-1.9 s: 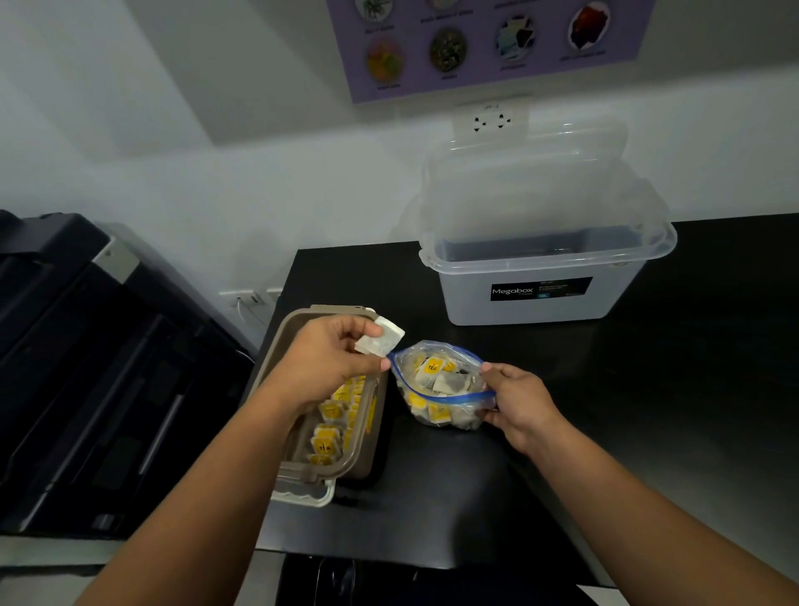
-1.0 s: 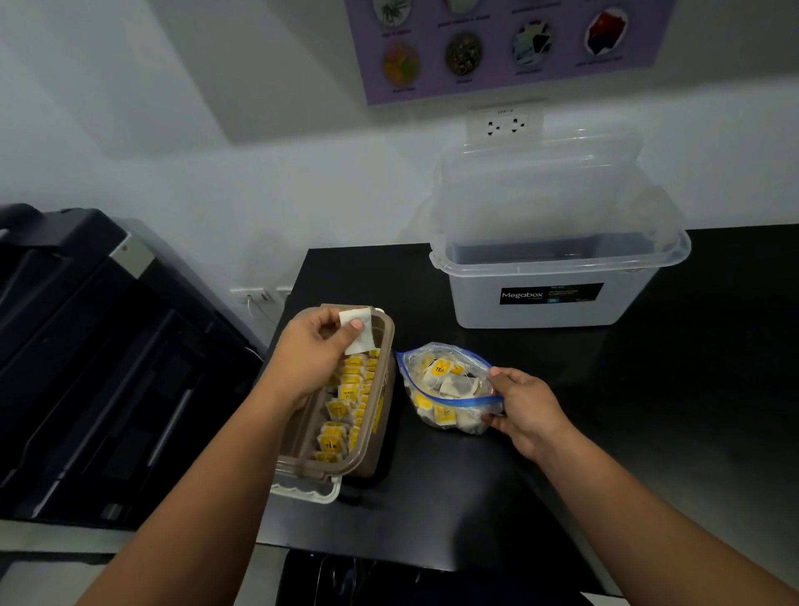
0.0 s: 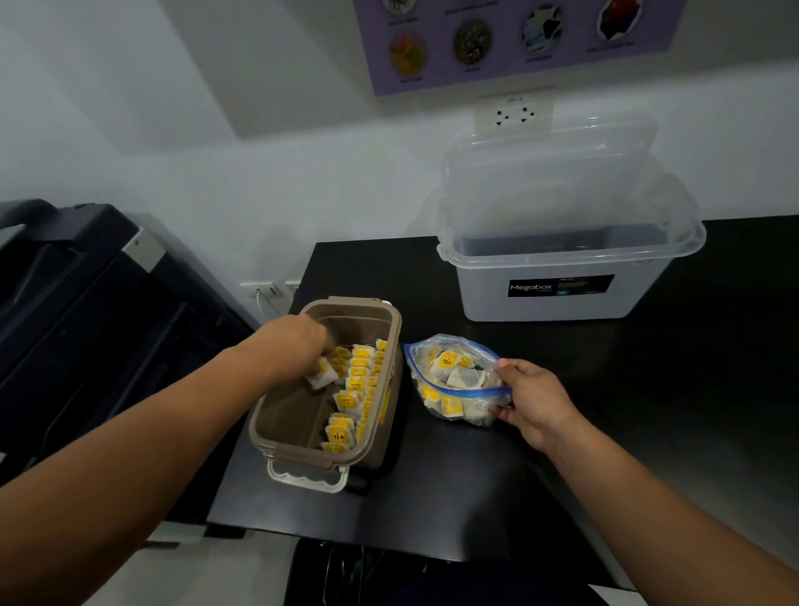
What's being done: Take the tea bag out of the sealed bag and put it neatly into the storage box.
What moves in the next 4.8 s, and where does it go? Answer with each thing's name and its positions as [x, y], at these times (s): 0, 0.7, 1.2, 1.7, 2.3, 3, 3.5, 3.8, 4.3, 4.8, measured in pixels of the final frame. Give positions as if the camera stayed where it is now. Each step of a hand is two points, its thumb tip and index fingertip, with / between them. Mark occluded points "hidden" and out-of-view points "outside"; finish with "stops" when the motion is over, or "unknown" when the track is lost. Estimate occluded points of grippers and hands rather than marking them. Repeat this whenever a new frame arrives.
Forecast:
clear zip bag with blue seal: [457, 380] [456, 378] [454, 381] [465, 401] [473, 401] [480, 387] [467, 389] [462, 388] stops
white tea bag with yellow tag: hidden hidden hidden hidden hidden [466, 390] [422, 345] [336, 360] [329, 386] [321, 389]
left hand: [320, 364]/[321, 357] [336, 364]/[338, 364] [337, 360]/[338, 355] [457, 372]/[460, 371] [488, 405]/[488, 409] [460, 383]/[474, 377] [409, 332]/[417, 325] [325, 346]/[327, 345] [324, 365]/[327, 360] [320, 357]/[321, 358]
right hand: [498, 365]/[490, 363] [499, 363]/[491, 361] [494, 360]/[484, 362] [495, 369]/[483, 374] [501, 385]/[493, 381] [503, 393]/[497, 376] [497, 367]/[485, 366] [493, 363]/[481, 363] stops

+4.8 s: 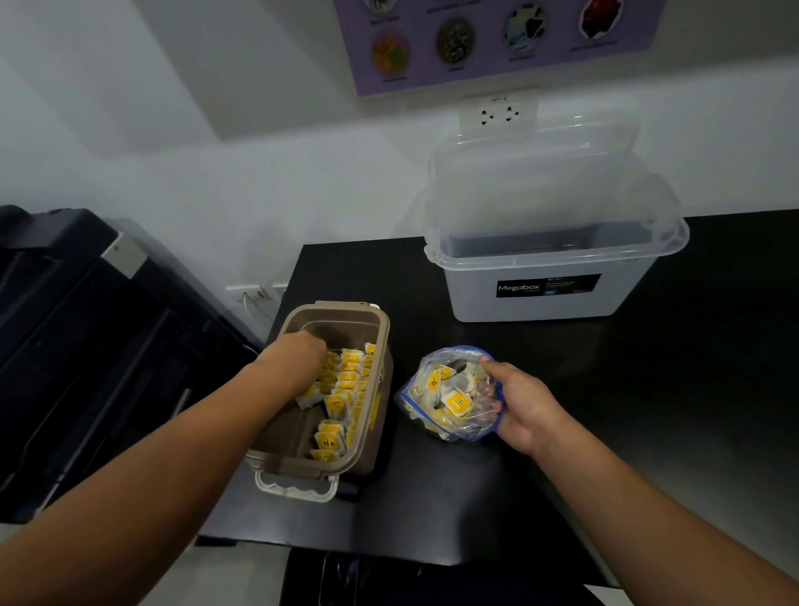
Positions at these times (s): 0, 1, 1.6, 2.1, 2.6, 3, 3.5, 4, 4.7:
clear zip bag with blue seal: [451, 394] [450, 397] [473, 407] [476, 406] [461, 403] [442, 399] [441, 403] stops
white tea bag with yellow tag: hidden hidden hidden hidden [453, 386] [340, 356] hidden hidden hidden
left hand: [308, 363]/[309, 363] [325, 364]/[329, 364] [455, 394]/[462, 393] [471, 385]/[472, 385] [439, 385]/[455, 368] [335, 358]/[332, 352] [325, 392]/[334, 387] [328, 427]/[338, 419] [347, 417]/[343, 405]
right hand: [479, 366]/[468, 370] [478, 368]/[468, 373] [481, 377]/[476, 384] [485, 372]/[477, 381] [479, 373]/[471, 378] [470, 373]/[462, 377] [470, 380]/[460, 384] stops

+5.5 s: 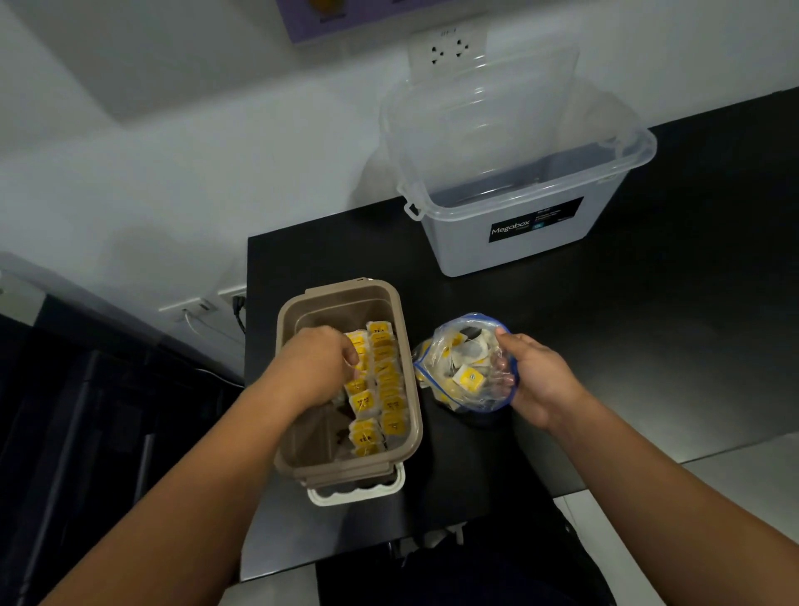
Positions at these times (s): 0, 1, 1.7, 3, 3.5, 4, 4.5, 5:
clear zip bag with blue seal: [467, 364] [497, 359] [467, 355] [466, 354] [466, 354] [473, 355] [507, 346] [506, 354]
white tea bag with yellow tag: hidden hidden [414, 338] hidden [335, 404] stops
left hand: [356, 372]/[360, 365] [484, 374]/[460, 358] [405, 340]/[411, 323] [330, 369]/[338, 353] [324, 375]/[329, 366] [454, 296]/[456, 297] [469, 343]/[463, 342] [501, 341]/[495, 342]
right hand: [492, 334]/[486, 342] [494, 333]/[489, 341] [480, 311]/[478, 321] [478, 312]/[474, 322] [479, 312]/[473, 324] [489, 317]/[486, 325] [501, 324]/[500, 328] [503, 324]/[504, 327]

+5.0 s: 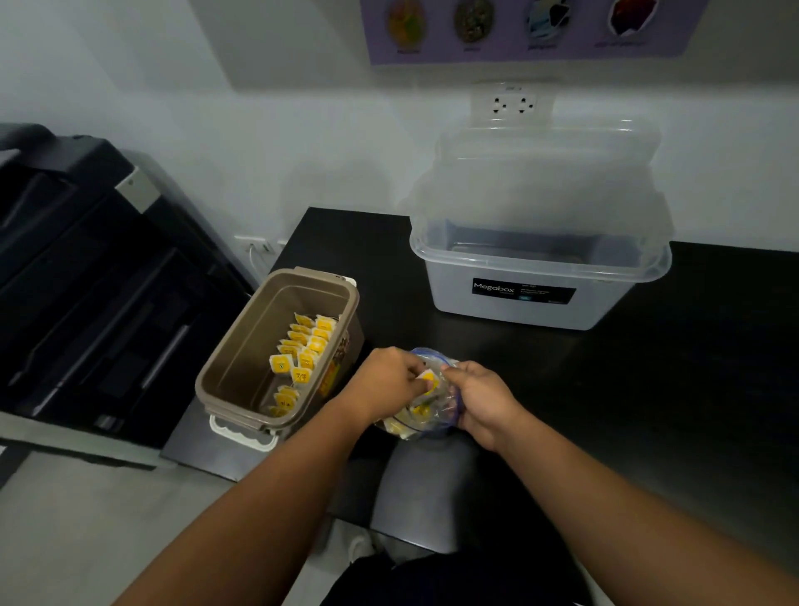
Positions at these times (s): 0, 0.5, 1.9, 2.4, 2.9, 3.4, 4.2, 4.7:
clear zip bag with blue seal: [427, 397] [405, 389] [388, 384] [387, 385] [410, 399] [420, 399] [402, 393] [393, 386]
white tea bag with yellow tag: [427, 380] [401, 360] hidden [280, 359] [280, 359] [280, 359] [280, 359] hidden
white tea bag with yellow tag: hidden hidden hidden hidden hidden [411, 391] [394, 363] [270, 339]
left hand: [428, 384]/[425, 383] [403, 351]/[403, 348] [274, 343]/[286, 339] [292, 329]/[293, 329] [400, 383]/[410, 384] [415, 398]/[423, 376] [388, 363]/[394, 354] [268, 332]/[274, 326]
right hand: [439, 370]/[438, 374] [430, 359]/[427, 364] [422, 363]/[415, 363] [419, 365]/[413, 365] [421, 376]/[416, 376] [431, 376]/[426, 377] [429, 364]/[424, 368] [425, 360]/[418, 361]

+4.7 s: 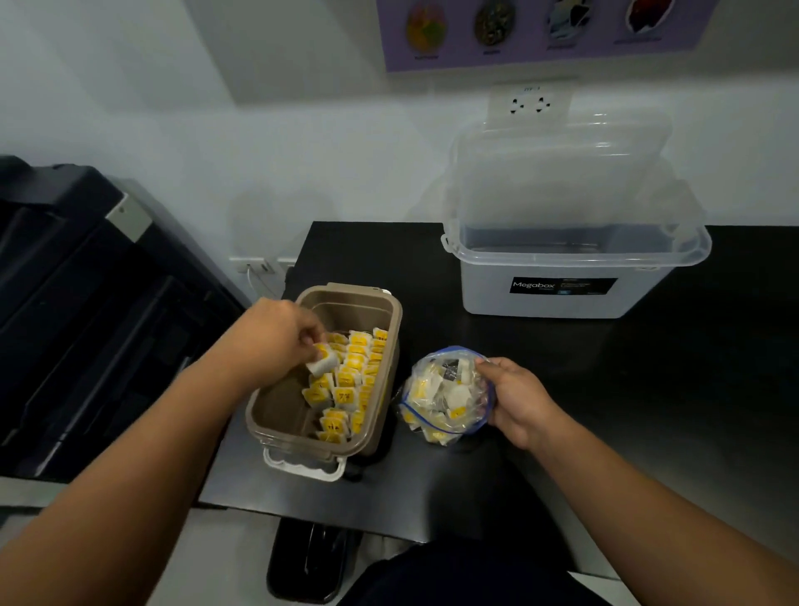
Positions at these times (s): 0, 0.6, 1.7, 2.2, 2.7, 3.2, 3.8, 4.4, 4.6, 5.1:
clear zip bag with blue seal: [446, 395] [441, 391] [446, 400] [479, 411] [480, 416] [482, 413] [487, 418] [481, 415] [473, 413] [469, 415]
white tea bag with yellow tag: hidden hidden hidden hidden [479, 420] [498, 410] [489, 427] [483, 430] [466, 423] [469, 428]
left hand: [319, 353]/[325, 346] [312, 379]/[316, 384] [430, 361]/[432, 356] [469, 426]/[463, 414] [475, 420]/[465, 418] [482, 413]/[479, 411] [474, 429]/[476, 413] [463, 427]/[472, 399] [450, 415]/[452, 399] [439, 429]/[454, 415]
right hand: [476, 364]/[467, 366] [471, 359]/[464, 361] [479, 373]/[471, 375] [487, 392]/[478, 391] [488, 399]/[484, 401] [489, 390]/[479, 389] [488, 397]/[482, 398] stops

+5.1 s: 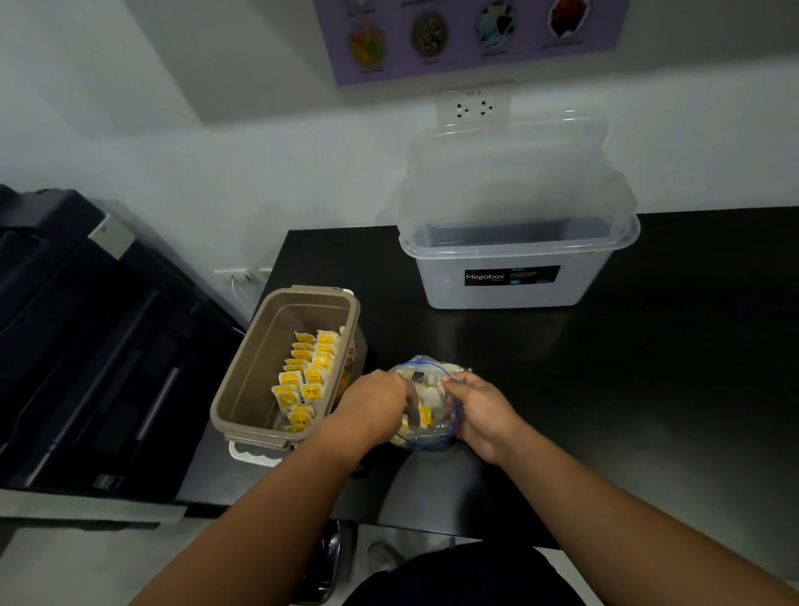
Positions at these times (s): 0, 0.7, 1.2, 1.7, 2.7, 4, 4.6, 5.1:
clear zip bag with blue seal: [427, 402] [423, 401] [406, 392] [397, 388] [398, 400] [428, 411] [420, 410] [407, 405]
white tea bag with yellow tag: [423, 414] [416, 394] [274, 384] [277, 410] [275, 414] [275, 414] [275, 414] hidden
white tea bag with yellow tag: hidden hidden hidden hidden hidden hidden [422, 416] [382, 361]
left hand: [399, 417]/[415, 404] [410, 383]/[409, 380] [275, 379]/[284, 377] [278, 387]/[278, 393] [354, 359]/[360, 350] [426, 418]/[430, 395] [428, 430]/[433, 408] [380, 362]/[380, 357]
right hand: [440, 383]/[433, 385] [441, 378]/[434, 380] [434, 363]/[428, 366] [422, 360]/[416, 358] [423, 384]/[413, 376] [446, 397]/[439, 397] [438, 390]/[430, 390] [436, 381]/[428, 383]

